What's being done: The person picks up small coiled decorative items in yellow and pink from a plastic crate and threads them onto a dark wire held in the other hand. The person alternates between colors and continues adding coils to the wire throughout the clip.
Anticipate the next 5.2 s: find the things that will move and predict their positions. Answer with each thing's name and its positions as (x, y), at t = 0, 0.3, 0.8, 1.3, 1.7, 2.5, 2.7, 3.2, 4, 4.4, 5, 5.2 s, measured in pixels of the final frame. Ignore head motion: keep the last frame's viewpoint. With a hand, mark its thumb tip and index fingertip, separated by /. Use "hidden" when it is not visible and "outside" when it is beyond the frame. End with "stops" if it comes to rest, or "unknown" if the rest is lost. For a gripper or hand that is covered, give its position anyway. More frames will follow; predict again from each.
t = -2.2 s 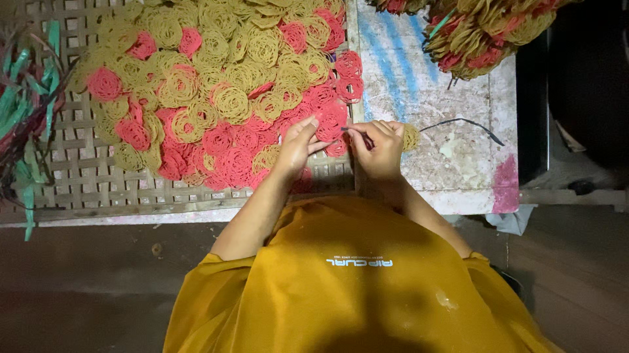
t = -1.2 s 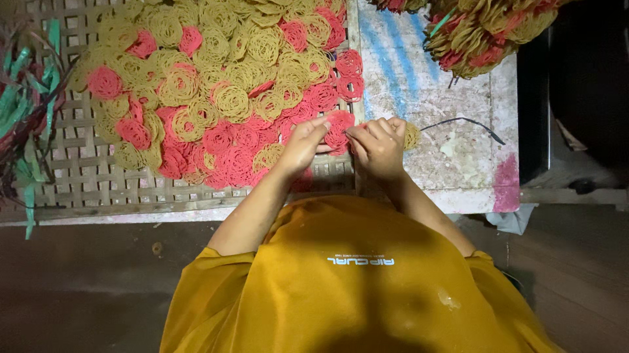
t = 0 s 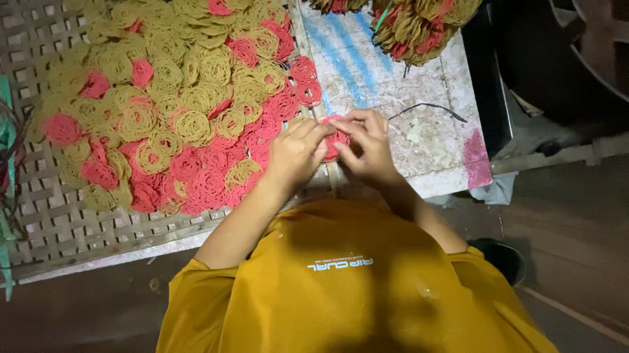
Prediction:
dark wire strung with coils: (390, 120) (375, 128) (366, 128) (383, 117) (386, 115) (377, 122) (377, 120) (382, 114) (378, 122) stops
yellow coil: hidden hidden (299, 124) (299, 124) (299, 124) (302, 118) (322, 119) hidden hidden hidden hidden hidden
yellow coil: (249, 110) (249, 110) (249, 110) (249, 110) (249, 110) (249, 110) (249, 110) (249, 110) (298, 117) (309, 115) hidden hidden
yellow coil: (229, 123) (229, 123) (229, 123) (229, 123) (229, 123) (229, 123) (229, 123) (229, 123) (229, 123) (229, 123) (229, 123) (247, 122)
left hand: (325, 141)/(332, 130) (321, 140)/(324, 133) (330, 150)/(333, 122) (353, 129)/(359, 118) (297, 136)/(297, 107) (298, 128)/(292, 123) (316, 131)/(315, 123) (342, 123)/(353, 109) (286, 114)/(297, 103) (304, 123)/(314, 108) (315, 131)/(327, 105) (234, 133)/(241, 97)
right hand: (341, 141)/(339, 122) (329, 147)/(327, 137) (323, 146)/(314, 142) (327, 136)/(319, 131) (340, 124)/(338, 120) (314, 127)/(318, 127) (323, 127)/(326, 126) (351, 121)/(349, 122) (320, 132)/(319, 135) (321, 130)/(321, 133) (343, 120)/(337, 122) (337, 127)/(330, 127)

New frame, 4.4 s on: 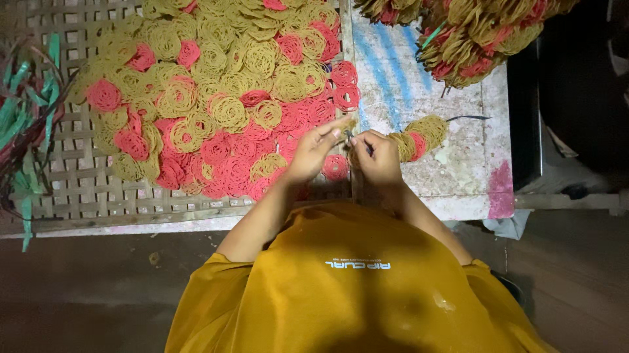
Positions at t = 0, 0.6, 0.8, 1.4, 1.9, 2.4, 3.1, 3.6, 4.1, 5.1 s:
dark wire strung with coils: (414, 143) (415, 139) (414, 140) (412, 144) (412, 143) (412, 144) (413, 144) (390, 149) (412, 142) (410, 143)
yellow coil: (266, 114) (266, 114) (284, 117) (331, 125) (337, 127) (340, 132) (346, 136) hidden hidden hidden
yellow coil: hidden hidden hidden (287, 84) (287, 84) (287, 84) (287, 84) (287, 84) (278, 79) (342, 127)
left hand: (339, 132)/(350, 118) (349, 142)/(366, 118) (268, 130)/(281, 97) (319, 129)/(322, 118) (330, 141)/(334, 123) (332, 143)/(337, 126) (335, 149)/(342, 132) (367, 142)/(372, 135) (290, 99)/(279, 69) (337, 139)/(346, 123)
right hand: (355, 141)/(354, 144) (378, 135)/(371, 135) (371, 141)/(363, 139) (348, 139)/(349, 141) (350, 138)/(354, 141) (352, 137)/(356, 140) (347, 140)/(353, 142) (397, 142)/(392, 128) (371, 139)/(364, 140) (352, 135)/(354, 137)

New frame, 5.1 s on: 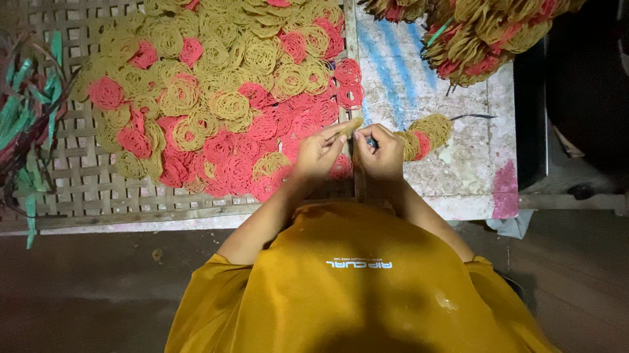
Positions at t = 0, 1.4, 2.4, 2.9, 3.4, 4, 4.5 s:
yellow coil: (289, 80) (339, 123) hidden hidden hidden hidden hidden
yellow coil: (313, 77) (313, 77) (313, 77) (328, 96) (344, 116) (361, 127) hidden
left hand: (343, 138)/(353, 122) (326, 126)/(331, 117) (337, 100)/(346, 72) (313, 98)/(321, 90) (328, 123)/(335, 108) (344, 133)/(355, 125) (330, 120)/(330, 99)
right hand: (358, 134)/(360, 137) (352, 131)/(356, 132) (381, 136)/(372, 141) (361, 125)/(362, 127) (360, 127)/(363, 132) (359, 135)/(363, 132) (370, 132)/(361, 134)

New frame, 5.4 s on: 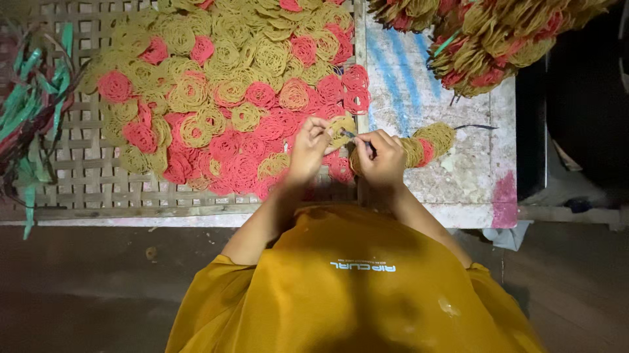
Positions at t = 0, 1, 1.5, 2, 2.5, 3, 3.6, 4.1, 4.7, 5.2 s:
dark wire strung with coils: (418, 150) (414, 147) (414, 149) (414, 152) (413, 152) (417, 152) (420, 151) (411, 153) (417, 153) (405, 152)
yellow coil: (245, 118) (245, 118) (274, 110) (341, 127) (357, 137) hidden hidden hidden hidden hidden
pink coil: (355, 77) (355, 77) (355, 77) (355, 77) (355, 77) (355, 77) (340, 81) (347, 121) hidden hidden
left hand: (330, 131)/(328, 126) (319, 131)/(335, 110) (259, 107)/(260, 97) (329, 131)/(332, 121) (345, 139)/(352, 132) (350, 114)/(359, 98) (335, 81)/(337, 68) (336, 129)/(346, 117) (362, 131)/(374, 124) (330, 98)/(326, 66)
right hand: (357, 139)/(360, 142) (372, 138)/(367, 138) (360, 142)/(358, 138) (351, 139)/(353, 139) (359, 141)/(359, 140) (373, 144)/(365, 144) (371, 144)/(368, 139) (353, 135)/(354, 135) (379, 138)/(373, 136) (318, 157)/(325, 136)

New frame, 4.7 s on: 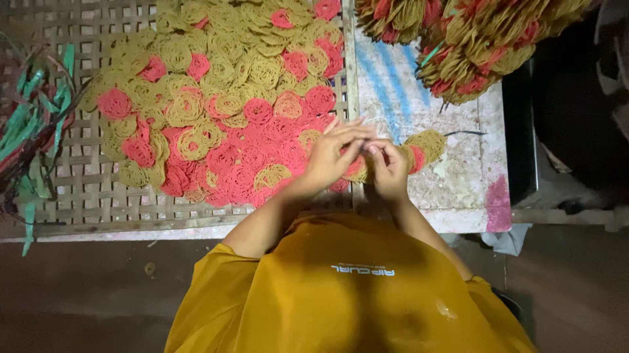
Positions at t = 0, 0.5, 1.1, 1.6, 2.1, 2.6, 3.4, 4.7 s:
dark wire strung with coils: (410, 159) (399, 158) (400, 158) (400, 158) (400, 159) (400, 158) stops
pink coil: (319, 100) (322, 97) (300, 105) (320, 131) (324, 132) (335, 148) (343, 162) hidden
left hand: (355, 140)/(367, 132) (324, 110)/(319, 79) (286, 102)/(285, 101) (320, 144)/(318, 126) (322, 151)/(324, 127) (324, 151)/(339, 141) (349, 172)/(343, 145) (285, 129)/(282, 93)
right hand: (372, 146)/(367, 144) (314, 166)/(320, 146) (335, 153)/(328, 147) (339, 149)/(341, 148) (339, 150)/(341, 150) (341, 152)/(343, 151) (355, 152)/(348, 148) (339, 154)/(337, 152)

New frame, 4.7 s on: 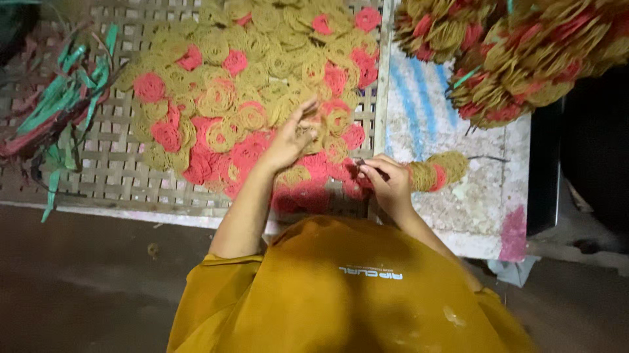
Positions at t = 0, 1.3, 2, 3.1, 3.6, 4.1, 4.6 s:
yellow coil: (311, 132) (342, 151) (378, 178) hidden hidden hidden hidden
yellow coil: hidden hidden hidden (343, 142) (361, 156) (363, 175) hidden
left hand: (312, 136)/(314, 101) (336, 162)/(337, 137) (356, 169)/(368, 156) (336, 142)/(340, 138) (352, 157)/(362, 150) (369, 155)/(375, 148) (343, 123)/(348, 111)
right hand: (363, 168)/(362, 166) (358, 166)/(361, 167) (396, 166)/(391, 158) (362, 160)/(362, 161) (364, 163)/(363, 163) (371, 164)/(366, 161) (370, 163)/(367, 159)

